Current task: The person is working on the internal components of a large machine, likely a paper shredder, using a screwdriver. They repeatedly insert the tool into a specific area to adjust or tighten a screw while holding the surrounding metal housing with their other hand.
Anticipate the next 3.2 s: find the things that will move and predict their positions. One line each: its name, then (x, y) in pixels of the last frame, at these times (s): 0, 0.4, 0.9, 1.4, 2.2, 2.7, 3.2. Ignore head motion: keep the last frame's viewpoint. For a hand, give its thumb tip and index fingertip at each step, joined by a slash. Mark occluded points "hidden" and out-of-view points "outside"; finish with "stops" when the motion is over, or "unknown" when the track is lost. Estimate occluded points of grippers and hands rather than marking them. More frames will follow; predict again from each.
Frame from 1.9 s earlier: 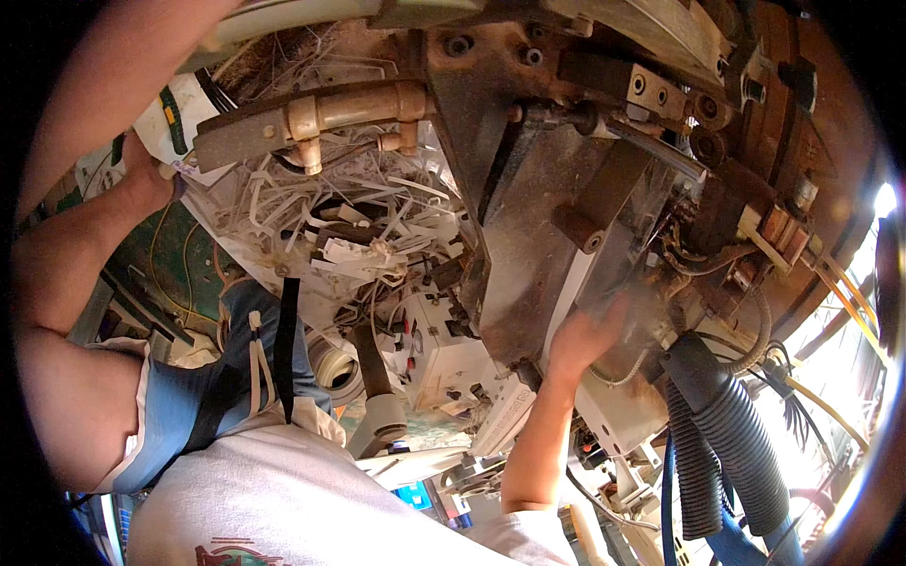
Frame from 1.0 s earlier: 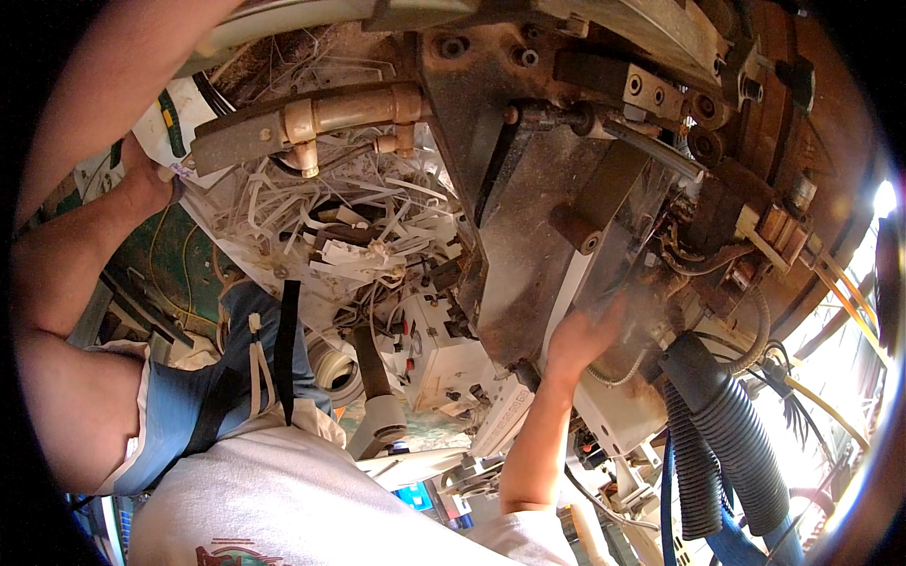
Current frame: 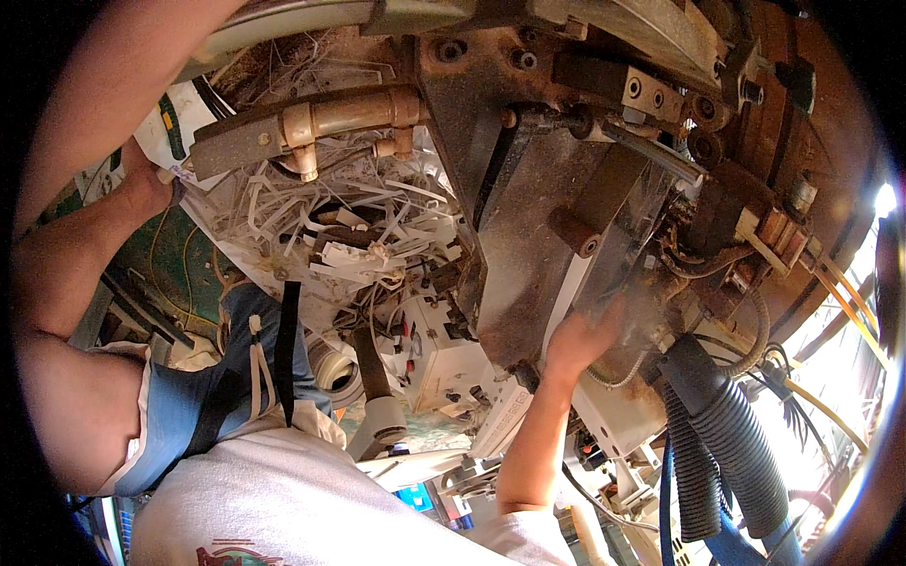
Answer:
left hand: (154, 132)/(172, 128) (149, 126)/(175, 121) (155, 131)/(176, 128) (165, 125)/(169, 123) (150, 125)/(174, 120) (151, 124)/(166, 124) (178, 141)/(173, 127)
right hand: (585, 305)/(608, 285) (595, 288)/(594, 288) stops

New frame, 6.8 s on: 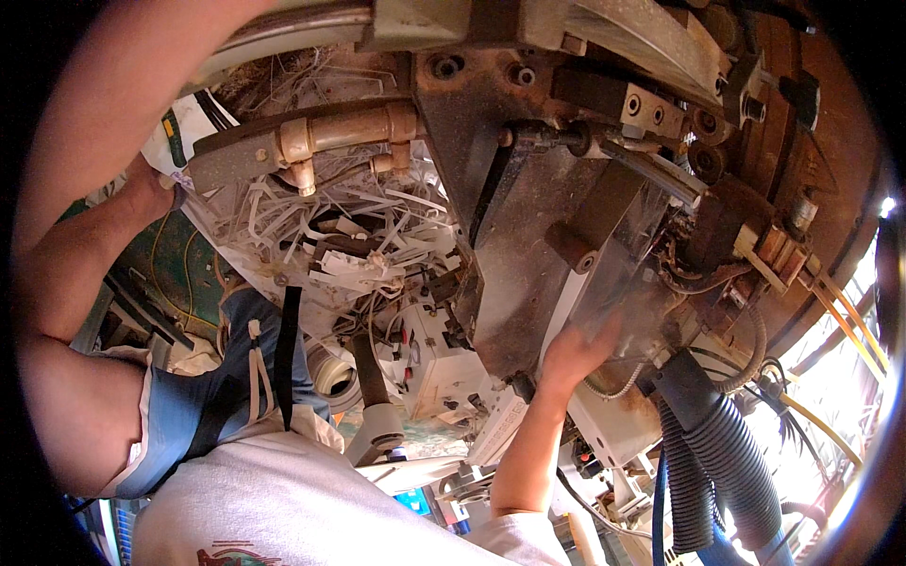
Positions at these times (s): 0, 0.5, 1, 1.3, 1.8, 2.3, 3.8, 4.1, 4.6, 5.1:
red-handled screwdriver: (627, 291) (628, 293) (628, 293) (628, 293) (628, 293) (628, 294) (608, 284) (595, 318) (537, 444) (385, 393)
right hand: (592, 301)/(594, 300) (593, 302)/(591, 302) (593, 300)/(592, 304) (592, 303)/(592, 305) (588, 309)/(607, 296) (588, 311)/(608, 293) (579, 297)/(583, 288) (586, 325)/(590, 327) (515, 456)/(512, 449) (376, 408)/(371, 391)

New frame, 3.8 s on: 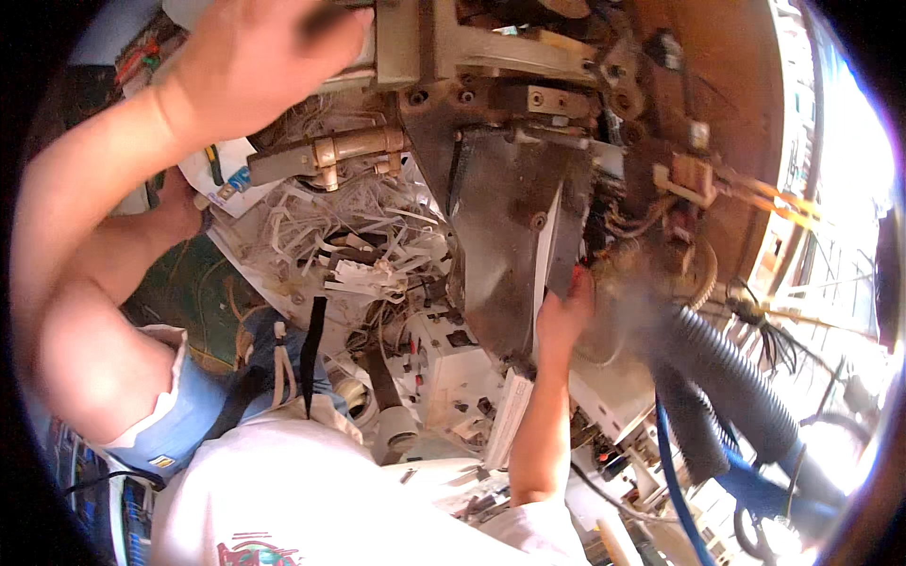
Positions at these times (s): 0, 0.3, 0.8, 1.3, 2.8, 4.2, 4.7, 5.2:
red-handled screwdriver: (582, 263) (576, 294) (542, 419) (397, 382) (363, 326) stops
left hand: (357, 14)/outside (384, 8)/outside (327, 287)/(318, 276) (343, 268)/(334, 249) (347, 242)/(342, 240) (345, 253)/(344, 245) stops
right hand: (558, 277)/(561, 271) (567, 299)/(573, 304) (523, 432)/(520, 428) (390, 395)/(385, 384) (357, 354)/(366, 329) (360, 353)/(361, 326) (353, 332)/(361, 320) (358, 337)/(363, 325)

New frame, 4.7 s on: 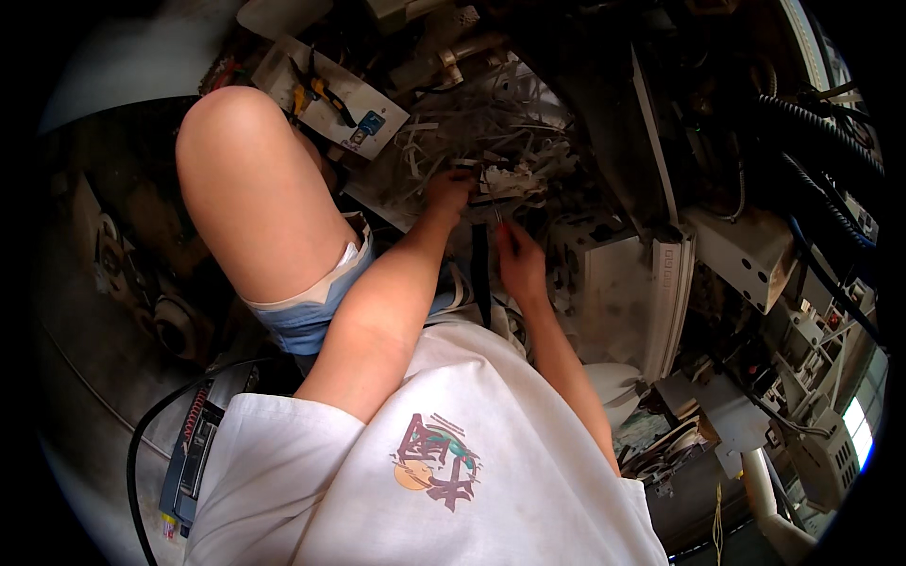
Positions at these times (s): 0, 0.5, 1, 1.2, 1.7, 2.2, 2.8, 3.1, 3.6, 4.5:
red-handled screwdriver: (500, 225) (504, 226) (638, 291) (653, 238) (669, 128) (658, 122) (662, 122) stops
left hand: (473, 178)/(471, 174) (473, 181)/(471, 174) (460, 162)/(459, 157) (520, 171)/(503, 178) outside outside outside outside outside outside
right hand: (500, 234)/(505, 225) (505, 236)/(508, 228) (636, 313)/(631, 296) (692, 274)/(685, 267) (665, 129)/(663, 132) (659, 126)/(656, 133) (661, 123)/(659, 143) stops

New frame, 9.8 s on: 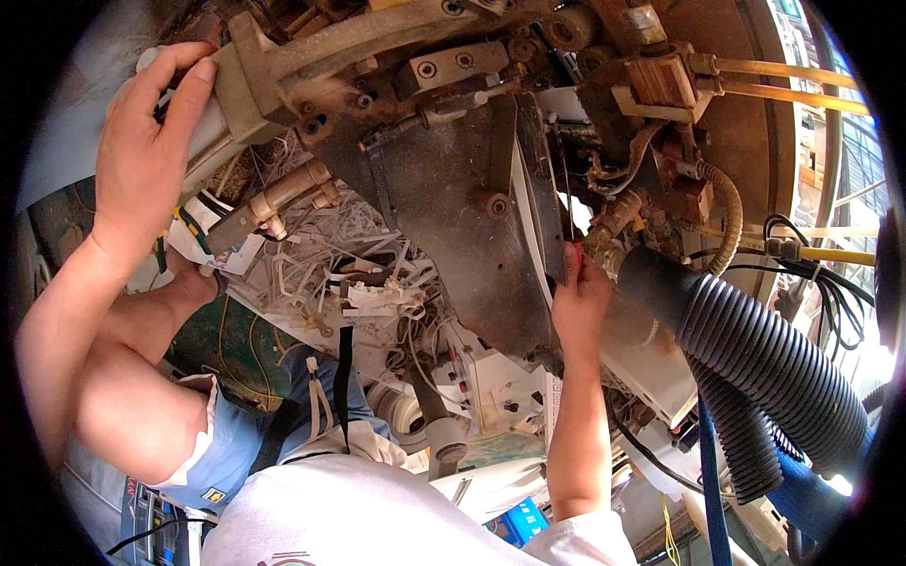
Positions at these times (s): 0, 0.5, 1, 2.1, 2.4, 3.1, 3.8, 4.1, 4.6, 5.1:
right hand: (567, 248)/(564, 267) (566, 250)/(562, 263) (565, 251)/(563, 265) (565, 249)/(562, 265) (565, 250)/(563, 263) (568, 248)/(564, 263) (568, 249)/(565, 263) (565, 252)/(566, 261) (559, 281)/(564, 240) (568, 250)/(564, 265)

